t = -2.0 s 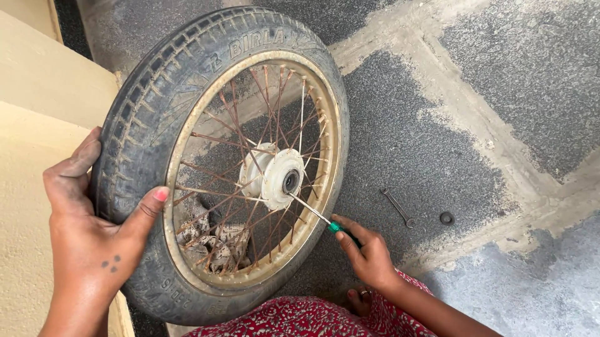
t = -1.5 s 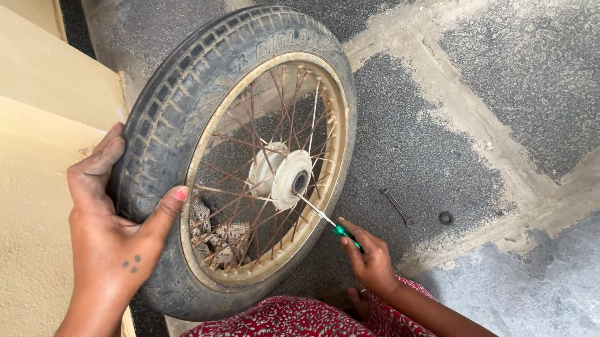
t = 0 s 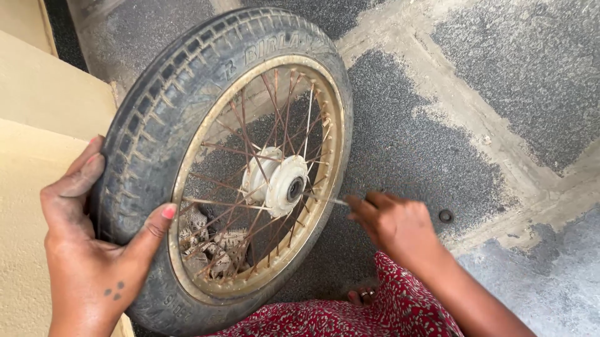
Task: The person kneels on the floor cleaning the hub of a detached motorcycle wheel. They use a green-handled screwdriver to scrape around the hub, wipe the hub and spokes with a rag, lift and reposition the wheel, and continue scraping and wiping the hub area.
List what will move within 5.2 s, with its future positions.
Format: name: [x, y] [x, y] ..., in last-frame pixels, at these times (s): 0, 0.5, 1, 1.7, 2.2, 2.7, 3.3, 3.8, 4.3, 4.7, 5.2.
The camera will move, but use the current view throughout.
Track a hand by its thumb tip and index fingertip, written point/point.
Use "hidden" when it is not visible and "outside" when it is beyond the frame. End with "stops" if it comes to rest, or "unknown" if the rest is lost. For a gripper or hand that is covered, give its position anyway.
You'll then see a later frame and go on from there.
spoked motorcycle wheel: [244, 174] [250, 175] [250, 172] [257, 183] [244, 180] [241, 178] [241, 172] [248, 161] [247, 171] [247, 166] [250, 163]
green-handled screwdriver: [343, 203] [351, 210] [368, 212] [345, 221] [351, 222] [337, 210] [330, 163] [315, 140] [327, 210] [383, 225] [388, 203]
left hand: [171, 205]/[95, 168] [178, 209]/[102, 173] [171, 207]/[92, 171] [197, 229]/[122, 196] [169, 224]/[82, 192] [172, 225]/[86, 195] [175, 225]/[92, 198] [195, 220]/[123, 190] [191, 219]/[113, 188] [180, 225]/[99, 195] [189, 228]/[109, 199]
right hand: [353, 208]/[347, 197] [343, 211]/[340, 199] [347, 212]/[344, 198] [351, 227]/[350, 227] [342, 221]/[334, 214] [341, 228]/[335, 212] [343, 210]/[339, 195] [343, 186]/[340, 180] [335, 225]/[332, 232] [380, 236]/[386, 230] [353, 199]/[353, 190]

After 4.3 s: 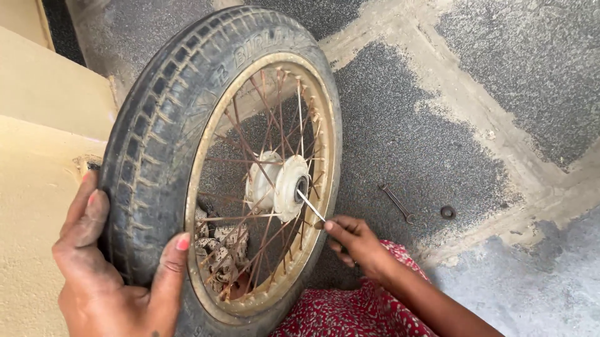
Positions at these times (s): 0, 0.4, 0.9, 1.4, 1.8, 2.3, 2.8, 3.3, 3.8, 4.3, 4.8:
spoked motorcycle wheel: [242, 178] [241, 171] [245, 168] [246, 166] [246, 171] stops
green-handled screwdriver: [325, 222] [381, 228] [391, 217] stops
left hand: [183, 230]/[96, 201] [171, 235]/[81, 208] [181, 237]/[93, 211] [190, 239]/[105, 221] [193, 238]/[110, 219] [196, 237]/[114, 212] [198, 238]/[118, 208] [192, 237]/[110, 207] stops
right hand: [332, 225]/[329, 231] [376, 234]/[382, 228] [350, 199]/[351, 189] [317, 201]/[307, 192] [319, 203]/[307, 195] [314, 199]/[309, 195] [314, 198]/[311, 195] [345, 204]/[347, 202] [355, 204]/[359, 206] [390, 186]/[370, 207] [369, 215]/[365, 210]

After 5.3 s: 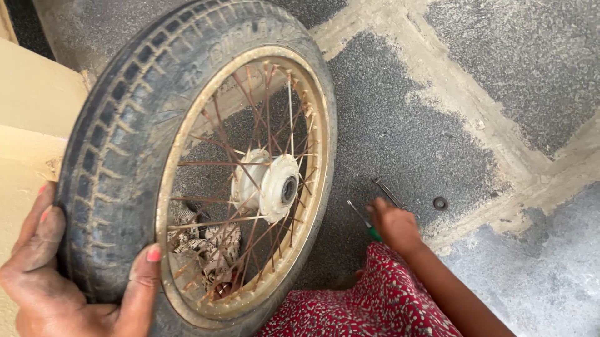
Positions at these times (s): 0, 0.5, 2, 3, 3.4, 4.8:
spoked motorcycle wheel: [223, 174] [219, 176] [213, 182] [209, 179] [212, 181] [224, 180]
green-handled screwdriver: [369, 227] [332, 221] [356, 225] [308, 206] [307, 193] [339, 234]
left hand: [151, 241]/[53, 228] [145, 248]/[40, 231] [131, 248]/[21, 199] [128, 250]/[19, 202] [135, 250]/[38, 193] [148, 261]/[39, 228]
right hand: [368, 215]/[376, 212] [349, 252]/[347, 239] [362, 206]/[351, 217] [344, 232]/[310, 206] [354, 201]/[315, 188] [335, 235]/[325, 215]

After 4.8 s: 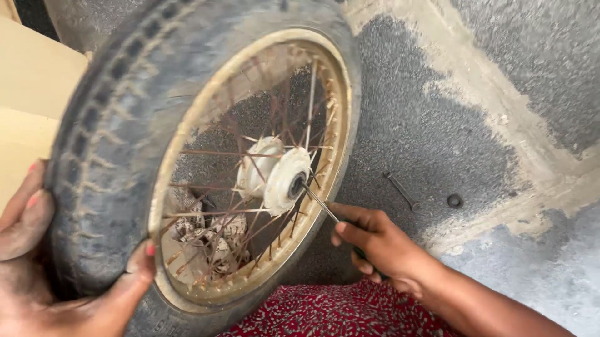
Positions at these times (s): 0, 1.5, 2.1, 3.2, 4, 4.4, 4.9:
spoked motorcycle wheel: [230, 164] [215, 132] [279, 172] [296, 167] stops
green-handled screwdriver: [342, 227] [347, 207] [411, 190] [436, 184] [336, 182] [313, 162] [310, 148]
dirty patterned rag: [211, 234] [211, 234] [211, 234] [204, 240] [209, 207] stops
left hand: [150, 243]/[38, 203] [113, 94]/[69, 63] [191, 201]/[186, 202] [214, 250]/[195, 243] [286, 194]/[279, 177] [299, 182]/[288, 156] [299, 181]/[288, 157]
right hand: [339, 227]/[329, 206] [342, 216]/[347, 208] [397, 194]/[401, 193] [422, 181]/[431, 176] [345, 189]/[338, 171] [328, 165]/[315, 157] [313, 151]/[313, 145]

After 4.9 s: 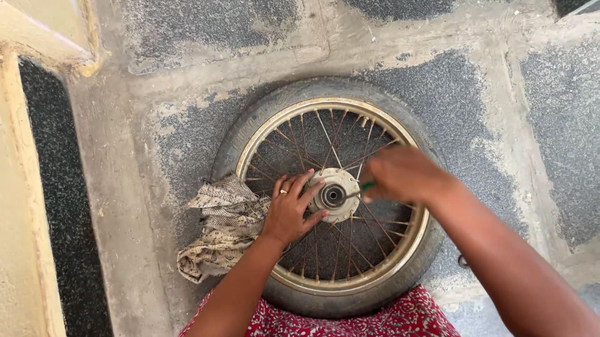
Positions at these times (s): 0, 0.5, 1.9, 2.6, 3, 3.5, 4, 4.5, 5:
green-handled screwdriver: [361, 190] [341, 185] [367, 208] [352, 220] [364, 201] [382, 213] [362, 211] [352, 206] [342, 201]
right hand: [366, 198]/[365, 187] [337, 187]/[336, 165] [371, 221]/[374, 208] [363, 242]/[356, 221] [369, 205]/[367, 203] [389, 212]/[385, 211] [377, 216]/[371, 213] [322, 191]/[320, 177] [350, 191]/[352, 177]

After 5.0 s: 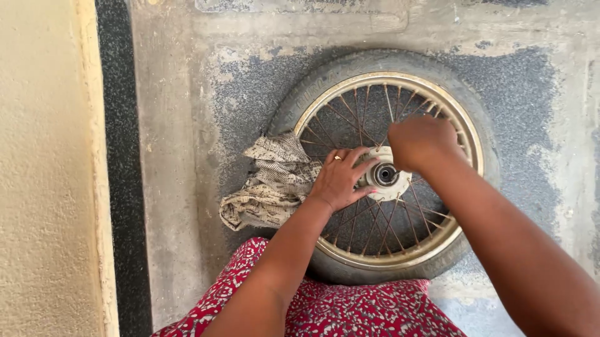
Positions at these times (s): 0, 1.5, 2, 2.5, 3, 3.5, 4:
green-handled screwdriver: [395, 176] hidden [399, 189] [406, 198] [407, 192] [409, 184] [400, 158]
left hand: [375, 192]/[378, 158] [372, 190]/[369, 154] [368, 188]/[370, 155] [367, 189]/[368, 155] stops
right hand: [408, 167]/[411, 154] [394, 164]/[389, 143] [402, 195]/[417, 188] [403, 207]/[412, 201] [398, 198]/[407, 191] [418, 194]/[423, 182] [398, 164]/[400, 145]

